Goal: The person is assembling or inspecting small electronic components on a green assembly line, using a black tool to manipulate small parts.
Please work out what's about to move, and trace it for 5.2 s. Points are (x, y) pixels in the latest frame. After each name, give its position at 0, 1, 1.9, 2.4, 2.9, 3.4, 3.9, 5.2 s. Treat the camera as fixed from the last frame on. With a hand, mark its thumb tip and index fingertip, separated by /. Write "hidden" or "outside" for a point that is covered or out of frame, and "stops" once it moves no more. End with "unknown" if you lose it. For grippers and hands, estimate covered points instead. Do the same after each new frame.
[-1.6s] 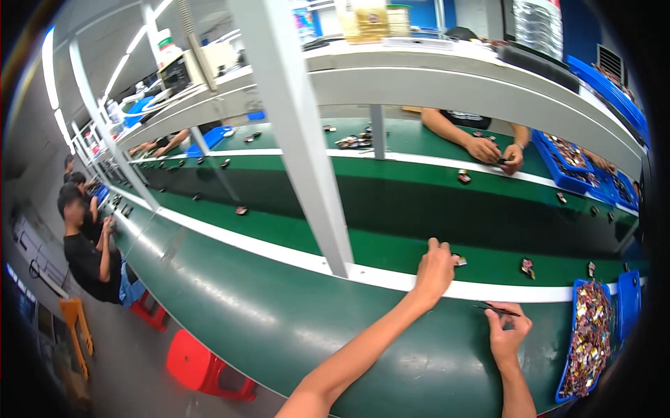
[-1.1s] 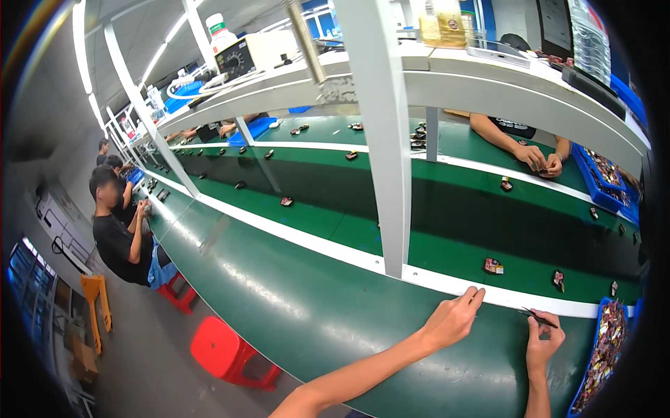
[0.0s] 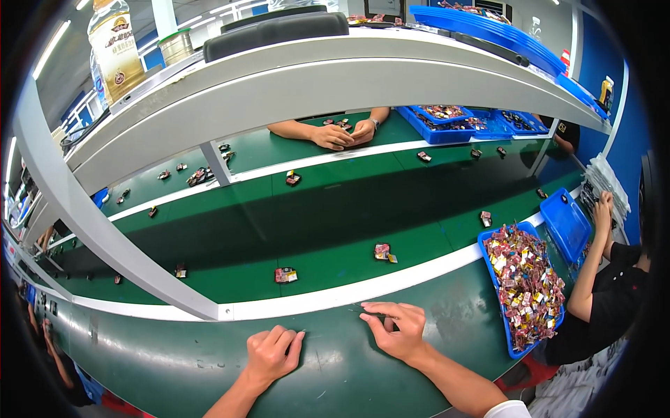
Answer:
black tweezers: (375, 307) (463, 412) (421, 415) (401, 415) (406, 410) (422, 406) (406, 415) hidden
left hand: (296, 333)/(291, 340) outside outside outside outside outside outside/(339, 415) (282, 274)/(283, 266)
right hand: (366, 314)/(370, 309) (454, 414)/outside (394, 407)/(409, 416) (387, 415)/(387, 412) (393, 408)/(392, 406) (407, 406)/(408, 406) outside/(398, 412) (399, 395)/(402, 386)

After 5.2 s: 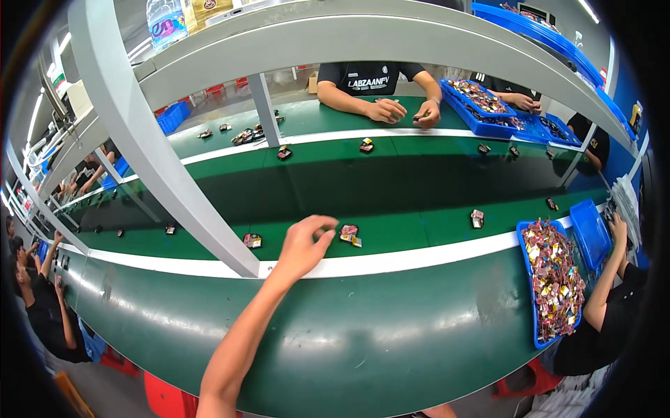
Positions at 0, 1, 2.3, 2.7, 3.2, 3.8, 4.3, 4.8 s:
small black module with circuit board and battery: (350, 235) (350, 235) (324, 237) (316, 241) (379, 273) (386, 280) stops
left hand: (330, 234)/(332, 227) (249, 365)/(255, 355) (324, 229)/(324, 221) (315, 233)/(309, 229) (367, 262)/(367, 263) (374, 279)/(375, 271) (378, 283)/(377, 277) (380, 285)/(383, 275)
right hand: (420, 381)/(423, 373) (422, 375)/(422, 370) (467, 392)/(466, 389) (489, 395)/(480, 408) (528, 319)/(499, 357) (409, 284)/(409, 276) (409, 290)/(414, 282) (409, 288)/(414, 282)

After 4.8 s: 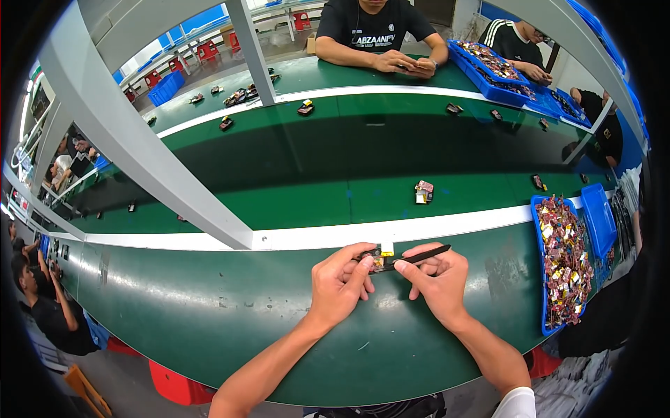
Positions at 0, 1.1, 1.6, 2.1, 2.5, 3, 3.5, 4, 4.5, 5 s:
black tweezers: (417, 257) (423, 264) (421, 271) (421, 267) (420, 272) (410, 293) (410, 293) (420, 263) (416, 262) (421, 258)
small black module with circuit board and battery: (377, 259) (383, 262) (381, 262) (381, 262) (383, 264) (385, 266) (388, 262) (333, 220) (282, 181) (282, 181)
small black module with circuit board and battery: (424, 192) (424, 192) (424, 192) (424, 192) (424, 192) (424, 192) (424, 192) (424, 192) (370, 205) (393, 229)
left hand: (369, 260)/(372, 247) (368, 257)/(379, 249) (368, 257)/(379, 250) (371, 261)/(379, 250) (372, 262)/(380, 250) (376, 266)/(383, 250) (369, 250)/(372, 242) (319, 170)/(317, 164) (339, 196)/(338, 194) (356, 217)/(356, 220)
right hand: (401, 265)/(407, 257) (400, 270)/(406, 264) (397, 273)/(403, 269) (399, 272)/(406, 266) (398, 276)/(403, 271) (396, 285)/(395, 286) (396, 282)/(397, 281) (408, 264)/(415, 258) stops

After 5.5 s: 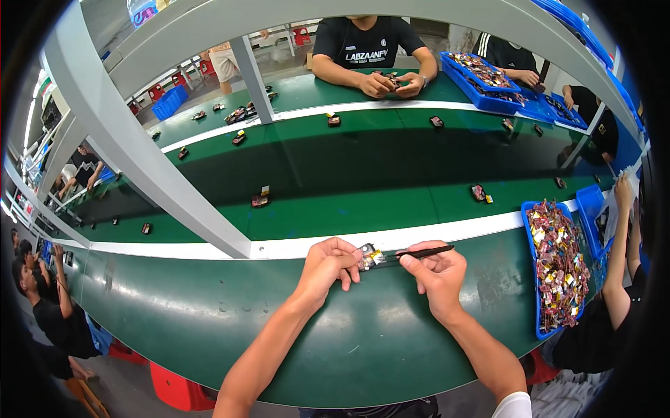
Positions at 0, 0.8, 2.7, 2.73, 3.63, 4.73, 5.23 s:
black tweezers: (419, 253) (415, 258) (422, 262) (422, 262) (421, 262) (412, 283) (414, 269)
small black module with circuit board and battery: (368, 256) (381, 258) (388, 266) (388, 266) (386, 266) (383, 264) (338, 221)
left hand: (359, 254)/(356, 256) (372, 258)/(368, 257) (379, 259)/(387, 260) (379, 259)/(387, 260) (380, 262)/(384, 258) (380, 262)/(383, 258) (340, 217)/(342, 216)
right hand: (405, 259)/(411, 252) (398, 265)/(404, 258) (401, 269)/(407, 264) (401, 269)/(407, 264) (401, 270)/(407, 264) (397, 279)/(397, 280) (400, 266)/(407, 263)

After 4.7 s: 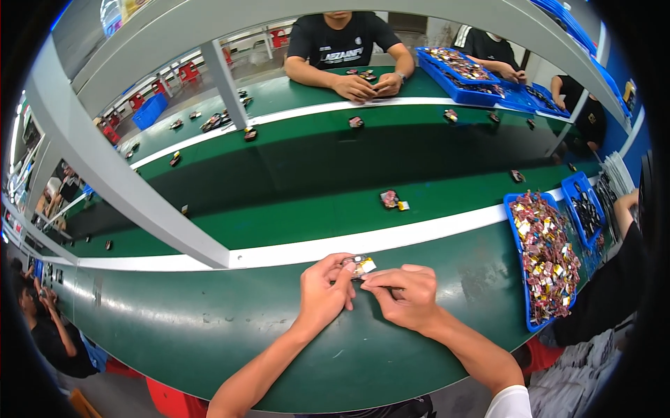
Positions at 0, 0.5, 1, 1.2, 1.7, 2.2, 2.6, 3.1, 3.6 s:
black tweezers: (387, 286) (389, 272) (390, 272) (389, 273) (402, 253) (402, 260) (399, 261) (400, 259) (403, 256)
small black module with circuit board and battery: (359, 266) (311, 225) (263, 208) stops
small black module with circuit board and battery: (392, 200) (392, 200) (392, 200) (379, 205) (370, 228) (364, 269) stops
left hand: (354, 266)/(357, 261) (312, 222)/(314, 221) (347, 189)/(346, 183) (368, 194)/(362, 192) (349, 223)/(347, 224) (356, 262)/(355, 258) stops
right hand: (372, 283)/(371, 284) (374, 270)/(379, 266) (375, 271)/(380, 266) (374, 272)/(380, 268) (385, 260)/(392, 258) (387, 266)/(393, 260) stops

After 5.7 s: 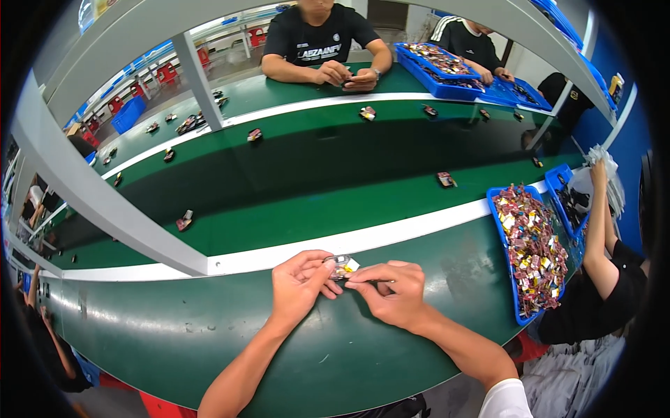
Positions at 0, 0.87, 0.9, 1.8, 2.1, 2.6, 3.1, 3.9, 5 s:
black tweezers: (372, 281) (365, 280) (365, 278) (360, 274) (363, 273) (359, 271) (363, 271) (375, 267) (377, 263)
small black module with circuit board and battery: (342, 268) (327, 256) (320, 248) (233, 210) stops
small black module with circuit board and battery: (446, 180) (446, 180) (446, 180) (446, 180) (435, 184) (428, 190) (347, 250) (328, 274) (332, 275)
left hand: (333, 263)/(335, 255) (324, 253)/(323, 247) (320, 248)/(319, 242) (408, 172)/(405, 172) (414, 178)/(412, 174) (399, 185)/(394, 184) (327, 243)/(326, 238) (330, 271)/(329, 261) (334, 274)/(335, 262)
right hand: (353, 281)/(355, 279) (351, 277)/(355, 276) (352, 275)/(357, 274) (347, 277)/(354, 268) (354, 277)/(358, 269) (348, 274)/(354, 265) (352, 276)/(355, 269) (359, 273)/(365, 266) (362, 273)/(364, 264)

